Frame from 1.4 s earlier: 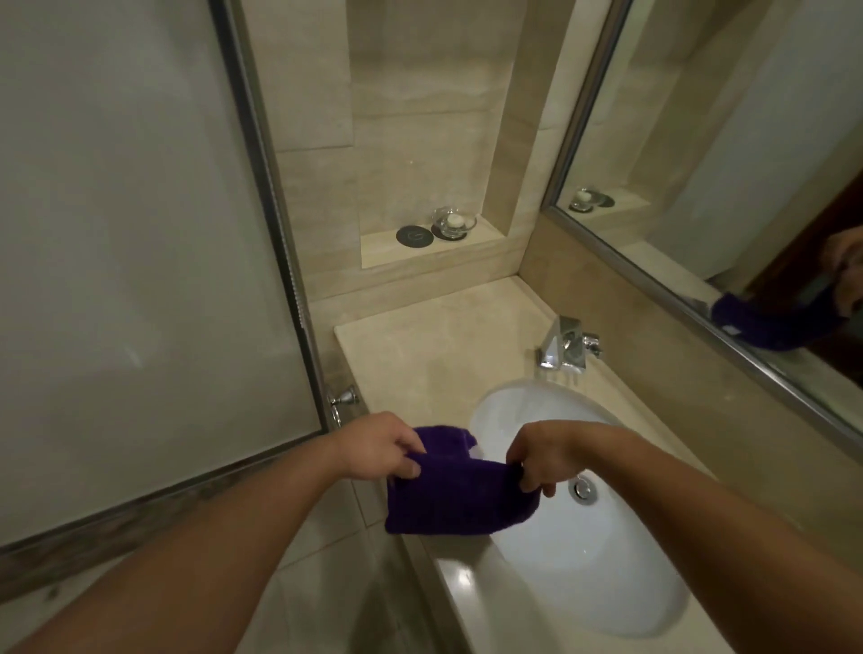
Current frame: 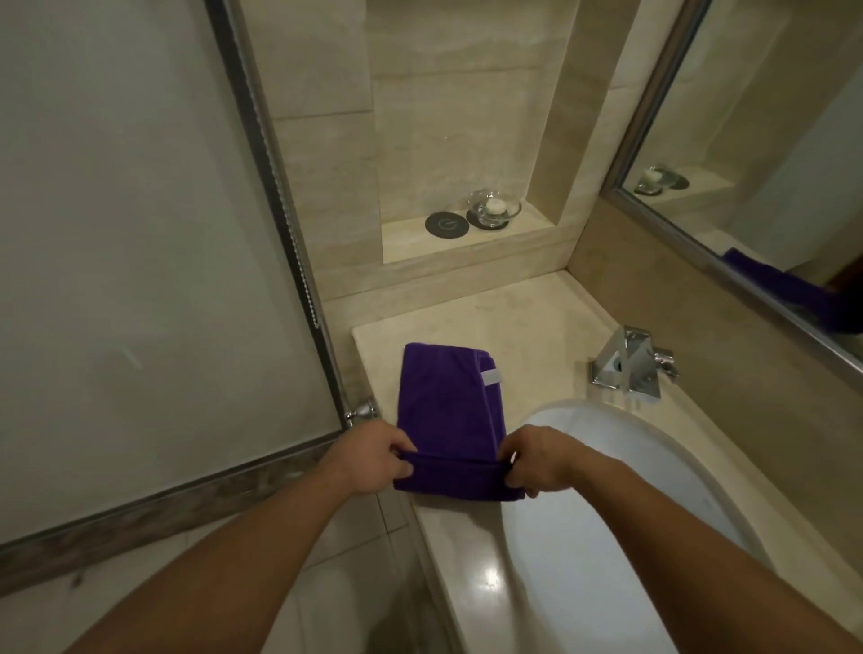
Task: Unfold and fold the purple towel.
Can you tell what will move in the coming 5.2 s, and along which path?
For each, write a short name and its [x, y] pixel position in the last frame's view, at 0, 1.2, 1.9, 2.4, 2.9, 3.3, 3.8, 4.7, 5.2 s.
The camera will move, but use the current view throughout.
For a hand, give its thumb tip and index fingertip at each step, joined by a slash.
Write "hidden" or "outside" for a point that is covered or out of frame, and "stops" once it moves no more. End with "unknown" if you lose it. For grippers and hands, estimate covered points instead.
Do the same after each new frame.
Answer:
purple towel: [452, 425] [444, 398] [454, 424] [471, 387] [681, 401] outside outside outside outside
left hand: [407, 471]/[417, 461] [444, 377]/[437, 353] [426, 400]/[404, 396] [442, 363]/[447, 346] [647, 353]/[665, 335] outside outside outside outside
right hand: [512, 476]/[501, 474] [454, 371]/[456, 351] [456, 385]/[436, 338] [508, 372]/[499, 359] [758, 427]/[766, 410] outside outside outside outside

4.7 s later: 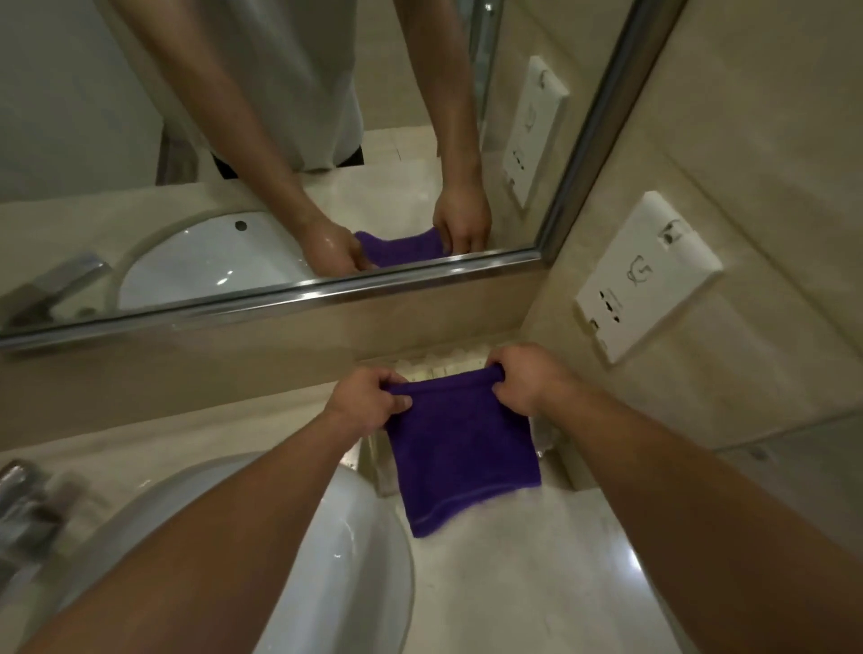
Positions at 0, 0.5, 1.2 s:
purple towel: [461, 445] [455, 413] [442, 399]
left hand: [405, 405]/[408, 394] [402, 362]/[399, 350] [448, 403]/[435, 359]
right hand: [500, 385]/[486, 373] [483, 354]/[479, 339] [457, 396]/[462, 362]

